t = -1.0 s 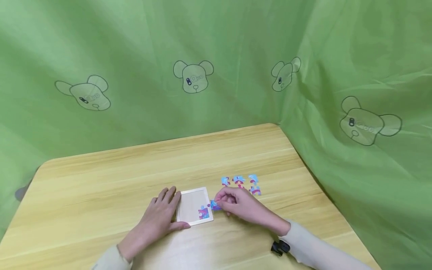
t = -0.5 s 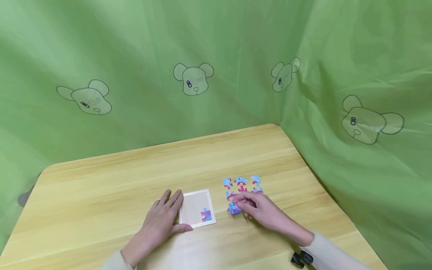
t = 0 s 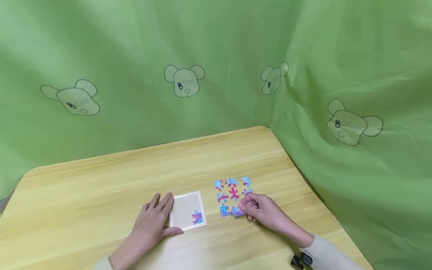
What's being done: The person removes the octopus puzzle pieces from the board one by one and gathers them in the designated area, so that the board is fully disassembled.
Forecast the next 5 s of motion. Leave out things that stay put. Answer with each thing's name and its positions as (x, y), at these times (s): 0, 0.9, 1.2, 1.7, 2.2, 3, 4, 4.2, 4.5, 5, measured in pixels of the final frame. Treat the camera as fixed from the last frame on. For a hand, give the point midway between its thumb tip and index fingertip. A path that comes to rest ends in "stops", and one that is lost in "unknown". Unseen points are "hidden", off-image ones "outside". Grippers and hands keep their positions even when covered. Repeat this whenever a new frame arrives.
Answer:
pink and blue corner puzzle piece: (197, 218) (197, 218) (197, 218) (197, 218) (197, 218) (197, 218) (196, 217) (196, 218) (197, 216) (218, 209)
right hand: (250, 206) (250, 204) (247, 207) (246, 209) (236, 206) (209, 214) (207, 217) (208, 217) (209, 216) (228, 208)

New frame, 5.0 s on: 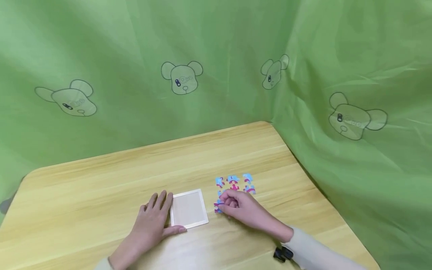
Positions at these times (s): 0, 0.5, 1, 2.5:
pink and blue corner puzzle piece: (219, 207) (244, 204) (254, 202) (254, 201)
right hand: (229, 206) (253, 204) (263, 199) (266, 198)

